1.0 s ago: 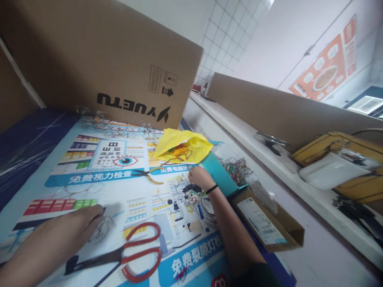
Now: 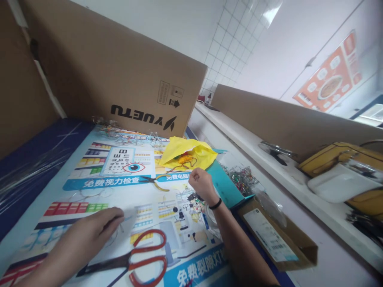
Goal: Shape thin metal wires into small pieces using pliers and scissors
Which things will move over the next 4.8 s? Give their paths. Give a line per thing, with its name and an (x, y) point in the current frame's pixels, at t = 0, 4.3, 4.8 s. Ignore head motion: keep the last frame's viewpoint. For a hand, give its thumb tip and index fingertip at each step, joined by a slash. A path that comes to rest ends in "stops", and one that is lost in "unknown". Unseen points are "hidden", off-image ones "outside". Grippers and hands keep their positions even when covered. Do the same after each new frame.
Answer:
right hand: (193, 177)/(192, 179) (199, 179)/(197, 178) (205, 180)/(203, 181)

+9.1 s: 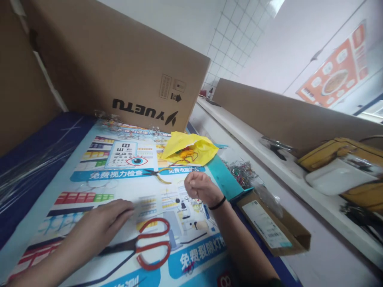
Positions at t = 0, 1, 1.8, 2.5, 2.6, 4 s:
small bent silver wire piece: hidden (133, 203) (110, 196) hidden hidden hidden
right hand: (191, 183)/(188, 183) (136, 205)/(137, 203) (133, 203)/(137, 201) (127, 218)/(125, 212) (126, 219)/(123, 213) (117, 215)/(109, 210)

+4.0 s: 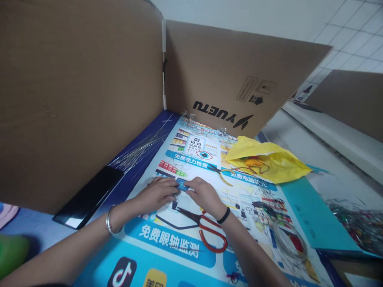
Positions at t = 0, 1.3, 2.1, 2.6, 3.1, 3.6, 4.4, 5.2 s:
left hand: (174, 199)/(181, 194) (162, 191)/(173, 190) (163, 191)/(172, 189) (162, 190)/(171, 190) (163, 190)/(172, 190) (162, 192)/(172, 193) (169, 193)/(176, 192) (149, 192)/(151, 202)
right hand: (190, 190)/(185, 184) (192, 190)/(182, 187) (181, 200)/(174, 199) (193, 194)/(186, 194) (188, 194)/(180, 192) (186, 194)/(180, 192) (189, 195)/(184, 197) (206, 183)/(198, 181)

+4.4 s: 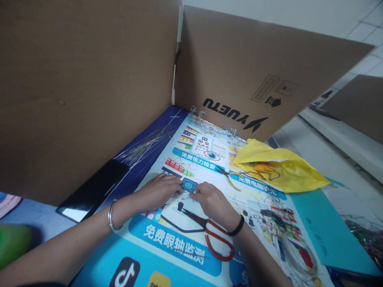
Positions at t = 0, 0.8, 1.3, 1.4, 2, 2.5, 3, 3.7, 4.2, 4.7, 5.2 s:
small bent silver wire piece: hidden hidden hidden hidden (213, 186) (215, 181) (222, 176) (219, 167) (222, 171) stops
left hand: (176, 193)/(183, 193) (155, 191)/(156, 201) unknown
right hand: (196, 197)/(190, 199) (214, 186)/(206, 182) (228, 180)/(229, 174) (227, 178)/(227, 176) (221, 178)/(223, 175) (219, 179)/(219, 177) (222, 177)/(223, 172) (226, 170)/(223, 168) (222, 175)/(222, 170) (223, 176)/(222, 172) (219, 174)/(219, 172)

